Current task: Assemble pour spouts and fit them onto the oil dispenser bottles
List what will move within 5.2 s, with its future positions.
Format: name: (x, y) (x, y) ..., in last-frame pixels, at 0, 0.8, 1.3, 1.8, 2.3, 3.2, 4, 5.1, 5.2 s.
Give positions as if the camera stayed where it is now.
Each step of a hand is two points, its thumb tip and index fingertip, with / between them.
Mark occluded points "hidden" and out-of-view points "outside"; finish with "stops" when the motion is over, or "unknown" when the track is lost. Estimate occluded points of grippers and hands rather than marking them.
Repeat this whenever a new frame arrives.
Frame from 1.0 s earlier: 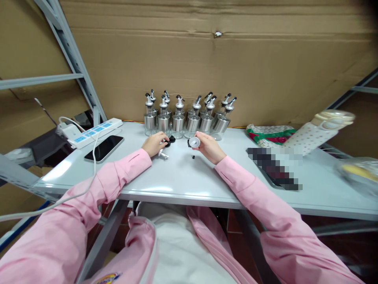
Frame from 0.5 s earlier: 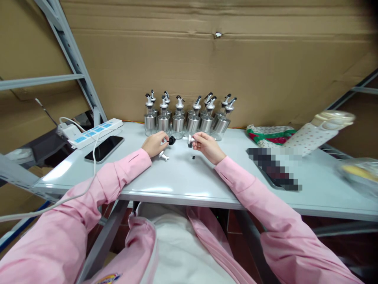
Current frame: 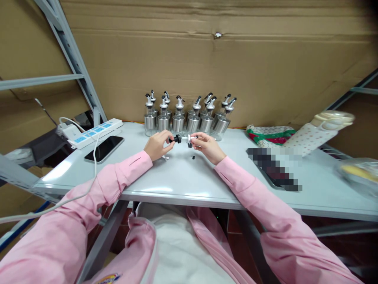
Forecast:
round silver spout collar: (189, 138) (188, 142) (187, 142) (186, 143) (186, 143) (186, 148) (183, 152) stops
black spout base: (178, 139) (184, 143) (184, 145) (183, 146) (184, 147) (185, 151) (182, 155) stops
left hand: (173, 142)/(172, 142) (179, 148)/(177, 147) (180, 150)/(178, 150) (179, 152)/(177, 152) (180, 152)/(179, 150) (181, 157)/(186, 144) (179, 161)/(188, 150) (177, 162)/(186, 153) (177, 162)/(186, 154)
right hand: (191, 140)/(191, 138) (191, 141)/(192, 138) (192, 142)/(192, 136) (191, 144)/(191, 139) (191, 145)/(191, 142) (190, 148)/(189, 143) (188, 150)/(188, 141) (186, 157)/(186, 149) (186, 157)/(186, 149)

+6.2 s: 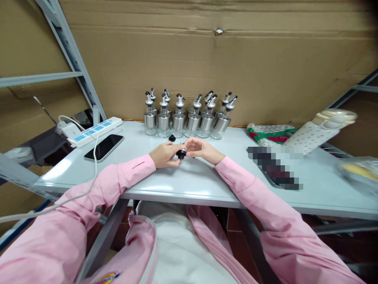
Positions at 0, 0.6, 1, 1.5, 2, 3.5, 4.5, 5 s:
round silver spout collar: (182, 151) (182, 151) (182, 151) (181, 148) (181, 148) (184, 144) (186, 144) (183, 146)
black spout base: (181, 155) (181, 154) (181, 154) (182, 151) (182, 150) (187, 144) (189, 142) (186, 146)
left hand: (179, 159)/(185, 153) (178, 159)/(184, 153) (178, 159)/(184, 154) (182, 157)/(185, 149) (180, 156)/(186, 147) (177, 148)/(180, 143) (182, 154)/(181, 145) (180, 149)/(177, 148)
right hand: (187, 157)/(187, 147) (186, 157)/(186, 148) (186, 156)/(187, 148) (186, 155)/(184, 147) (185, 156)/(183, 147) (189, 144)/(190, 141) (189, 139)/(189, 141) (186, 147)/(186, 145)

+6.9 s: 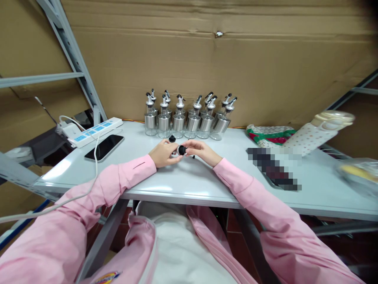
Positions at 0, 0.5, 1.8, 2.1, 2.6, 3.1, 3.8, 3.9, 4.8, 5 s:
left hand: (181, 157)/(177, 155) (182, 155)/(180, 153) (182, 152)/(184, 144) (182, 151)/(183, 144) (180, 156)/(181, 149) (179, 159)/(181, 154) (178, 156)/(182, 149) stops
right hand: (185, 152)/(182, 147) (184, 153)/(183, 147) (185, 149)/(186, 143) (185, 150)/(186, 143) (185, 156)/(184, 148) (186, 159)/(187, 153) (184, 156)/(188, 150) (184, 154)/(188, 147) (196, 141)/(192, 142) (196, 142)/(193, 143)

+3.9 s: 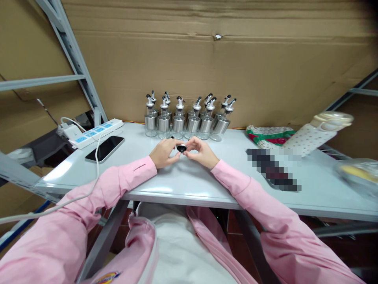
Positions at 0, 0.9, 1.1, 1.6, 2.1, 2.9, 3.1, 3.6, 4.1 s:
right hand: (184, 155)/(188, 148) (196, 142)/(192, 143) (196, 143)/(193, 144) (192, 141)/(191, 141) (191, 138)/(191, 139) (186, 139)/(186, 139) (187, 138)/(186, 138) (186, 141)/(183, 139) (186, 143)/(183, 140)

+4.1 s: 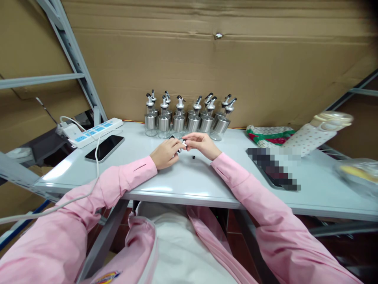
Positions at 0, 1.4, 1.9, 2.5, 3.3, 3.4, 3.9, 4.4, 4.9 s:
left hand: (175, 154)/(184, 151) (176, 154)/(183, 152) (176, 153)/(183, 144) (179, 156)/(184, 140) (180, 155)/(184, 137) (180, 155)/(183, 137) (179, 154)/(181, 139) stops

